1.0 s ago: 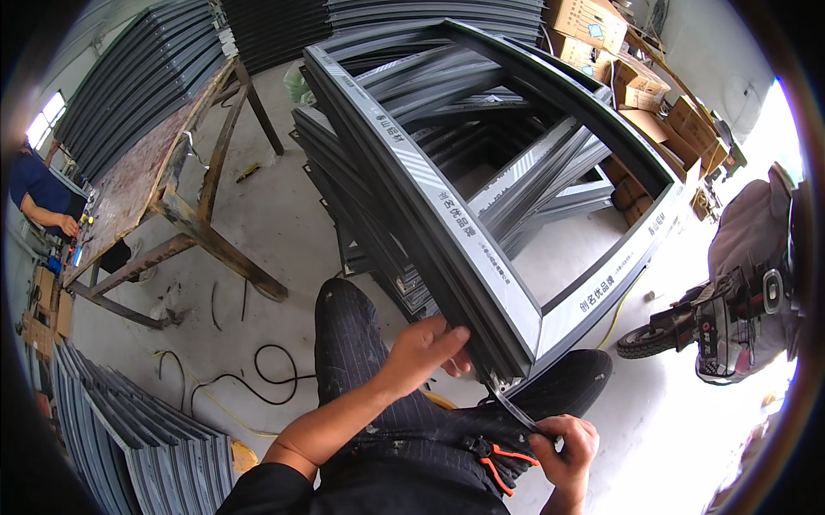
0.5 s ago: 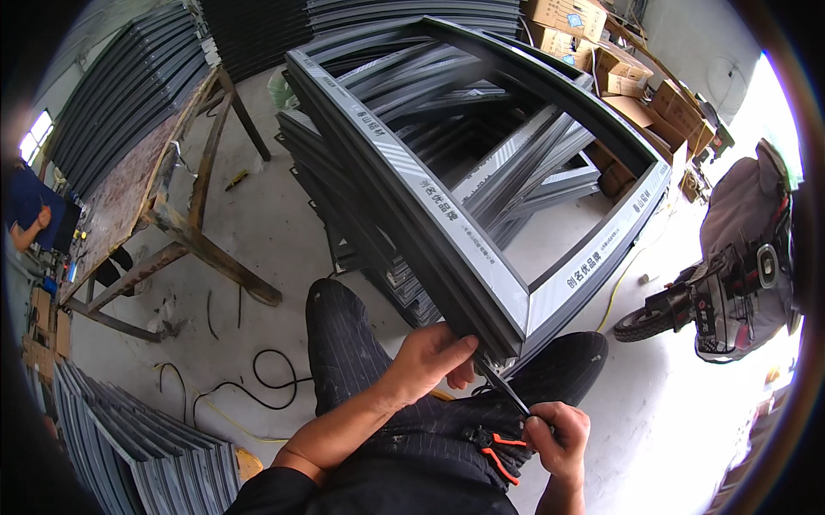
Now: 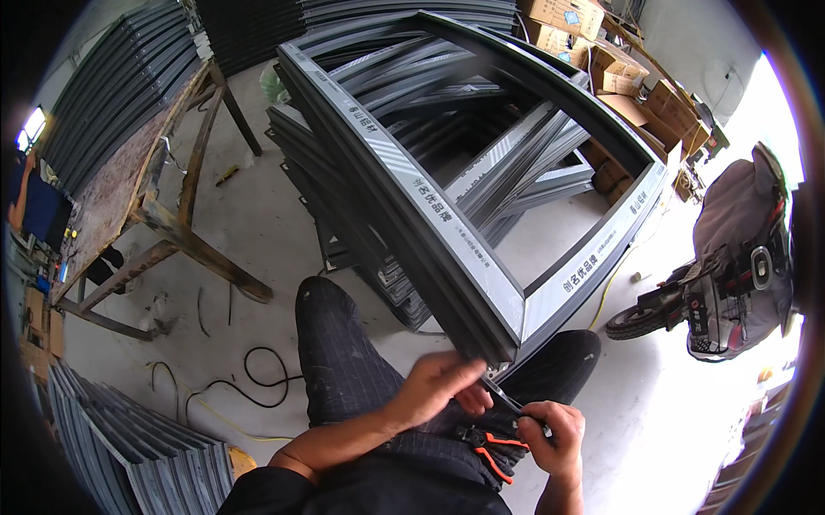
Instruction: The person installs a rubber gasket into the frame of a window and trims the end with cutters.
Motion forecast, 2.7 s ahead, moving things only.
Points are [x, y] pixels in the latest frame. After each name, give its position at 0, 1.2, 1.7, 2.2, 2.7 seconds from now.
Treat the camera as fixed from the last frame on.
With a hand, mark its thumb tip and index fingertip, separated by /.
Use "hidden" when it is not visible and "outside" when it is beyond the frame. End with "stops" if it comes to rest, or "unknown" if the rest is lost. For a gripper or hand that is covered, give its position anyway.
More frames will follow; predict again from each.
dark aluminium window frame with white film: [432, 225] [361, 152] [374, 163] stops
black rubber gasket strip: [505, 399] [386, 343] [390, 341] [386, 317] [384, 310]
orange-handled cutters: [490, 448] [490, 448] [490, 448] [470, 418] [463, 405]
left hand: [471, 353]/[482, 366] [350, 231]/[374, 239] [376, 352]/[372, 343] [376, 335]/[382, 346] [361, 319]/[368, 339]
right hand: [526, 419]/[528, 417] [503, 184]/[524, 214] [485, 375]/[476, 363] [462, 425]/[464, 405] [466, 418]/[448, 397]

